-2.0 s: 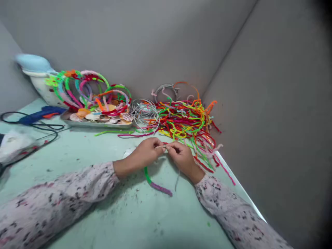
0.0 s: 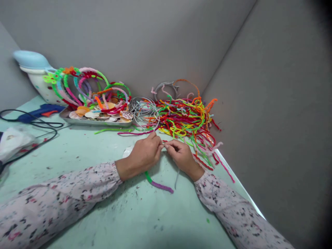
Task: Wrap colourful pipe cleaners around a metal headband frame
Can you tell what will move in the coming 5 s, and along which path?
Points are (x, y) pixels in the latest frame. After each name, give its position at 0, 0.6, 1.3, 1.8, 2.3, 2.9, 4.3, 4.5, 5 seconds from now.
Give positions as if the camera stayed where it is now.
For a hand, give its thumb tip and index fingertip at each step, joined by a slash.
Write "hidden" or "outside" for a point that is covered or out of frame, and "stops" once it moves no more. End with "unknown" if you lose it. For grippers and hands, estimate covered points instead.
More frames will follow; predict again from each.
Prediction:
metal headband partly wrapped in purple, green and pink: (164, 146) (163, 141) stops
left hand: (161, 145)/(160, 146) (162, 135)/(160, 143) (158, 136)/(157, 143) (157, 133)/(155, 141) (158, 135)/(156, 144) (158, 137)/(156, 144) (158, 137)/(158, 144) (158, 137)/(158, 144) (157, 140)/(157, 145)
right hand: (167, 146)/(163, 147) (171, 141)/(168, 145) (172, 139)/(169, 143) (173, 138)/(173, 144) (173, 138)/(172, 144) (171, 138)/(171, 145) (175, 138)/(172, 145) stops

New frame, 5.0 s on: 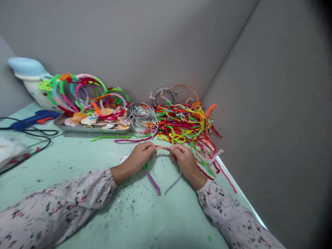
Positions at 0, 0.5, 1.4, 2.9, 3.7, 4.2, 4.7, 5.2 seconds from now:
metal headband partly wrapped in purple, green and pink: (163, 147) (161, 150) (160, 150) (156, 139) stops
left hand: (155, 149)/(156, 154) (159, 147)/(155, 154) (158, 145)/(156, 152) (152, 131)/(156, 134) (156, 133)/(158, 136) (157, 135)/(158, 137) (156, 136)/(157, 137) (149, 141)/(157, 136)
right hand: (173, 148)/(171, 154) (170, 149)/(166, 156) (168, 152)/(167, 158) (169, 143)/(165, 148) (170, 145)/(166, 150) (170, 147)/(165, 149) (172, 148)/(167, 151) (173, 146)/(168, 149)

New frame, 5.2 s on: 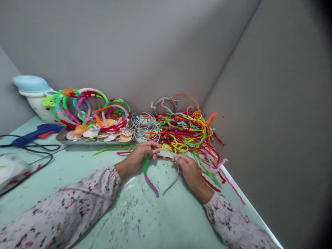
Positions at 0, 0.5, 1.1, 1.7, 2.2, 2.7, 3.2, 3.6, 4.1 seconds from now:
metal headband partly wrapped in purple, green and pink: (162, 149) (161, 151) (161, 155) stops
pale pink pipe cleaner: (216, 169) (216, 169) (216, 169) (212, 167) (212, 161) (217, 158) (214, 160) (217, 167) (224, 158)
left hand: (153, 154)/(161, 148) (157, 150)/(162, 149) (162, 152)/(163, 151) (161, 147)/(162, 151) (160, 148)/(162, 151) (161, 150)/(163, 151) stops
right hand: (177, 158)/(172, 161) (175, 160)/(170, 162) (177, 156)/(173, 155) (208, 157)/(209, 157) (212, 150)/(208, 149) (214, 143)/(211, 142) (215, 149)/(209, 146) (215, 154)/(211, 155) (220, 145)/(218, 142)

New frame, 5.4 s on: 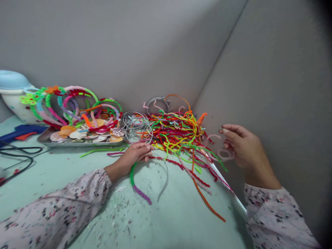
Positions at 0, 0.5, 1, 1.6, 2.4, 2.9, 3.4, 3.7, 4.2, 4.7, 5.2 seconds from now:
pale pink pipe cleaner: (223, 151) (220, 147) (216, 154) (217, 153) (229, 136) (204, 154) (202, 158) (202, 158) (200, 158) (199, 160) (199, 161)
right hand: (223, 130)/(223, 128) (226, 128)/(224, 125) (211, 137)/(210, 134) (220, 131)/(216, 133) (250, 124)/(252, 117) (210, 141)/(207, 143) (210, 152)/(211, 158) (206, 154)/(209, 159) (196, 150)/(196, 153) (184, 162)/(186, 164) (182, 144)/(178, 140)

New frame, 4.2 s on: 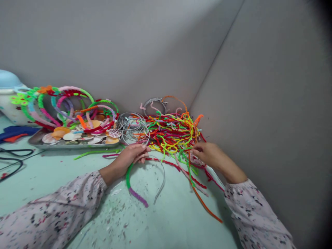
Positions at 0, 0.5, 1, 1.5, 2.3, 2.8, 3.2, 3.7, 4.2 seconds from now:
yellow pipe cleaner: hidden (178, 144) (178, 144) (185, 143) (199, 136) (201, 134) (210, 130) (197, 144) (193, 141)
thin orange pipe cleaner: (180, 100) (180, 100) (180, 100) (180, 100) (180, 100) (180, 100) (180, 100) (180, 100) (181, 111)
right hand: (193, 150)/(192, 153) (181, 163)/(183, 165) (179, 145)/(175, 141) (186, 137)/(185, 137) (202, 135)/(199, 133) (204, 135)/(201, 131) (216, 125)/(217, 128) (194, 142)/(201, 151) (194, 141)/(192, 142)

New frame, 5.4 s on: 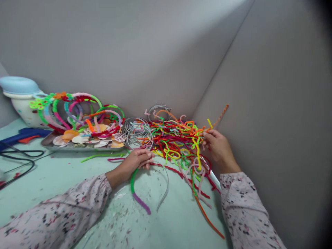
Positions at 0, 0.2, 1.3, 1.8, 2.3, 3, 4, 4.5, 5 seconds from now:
thin orange pipe cleaner: (203, 130) (211, 126) (207, 131) (185, 147) (198, 137) (168, 143) (171, 148) stops
left hand: (154, 155)/(155, 157) (155, 156)/(155, 157) (155, 156)/(155, 157) (154, 156)/(154, 158) (154, 157)/(156, 158) (158, 164)/(159, 161) (154, 152)/(152, 160) stops
right hand: (203, 133)/(205, 134) (204, 130)/(204, 130) (209, 129)/(209, 130) (183, 148)/(183, 151) (198, 137)/(198, 133) (165, 149)/(164, 149) (160, 155)/(159, 155) (160, 154)/(160, 154) (161, 154)/(161, 153)

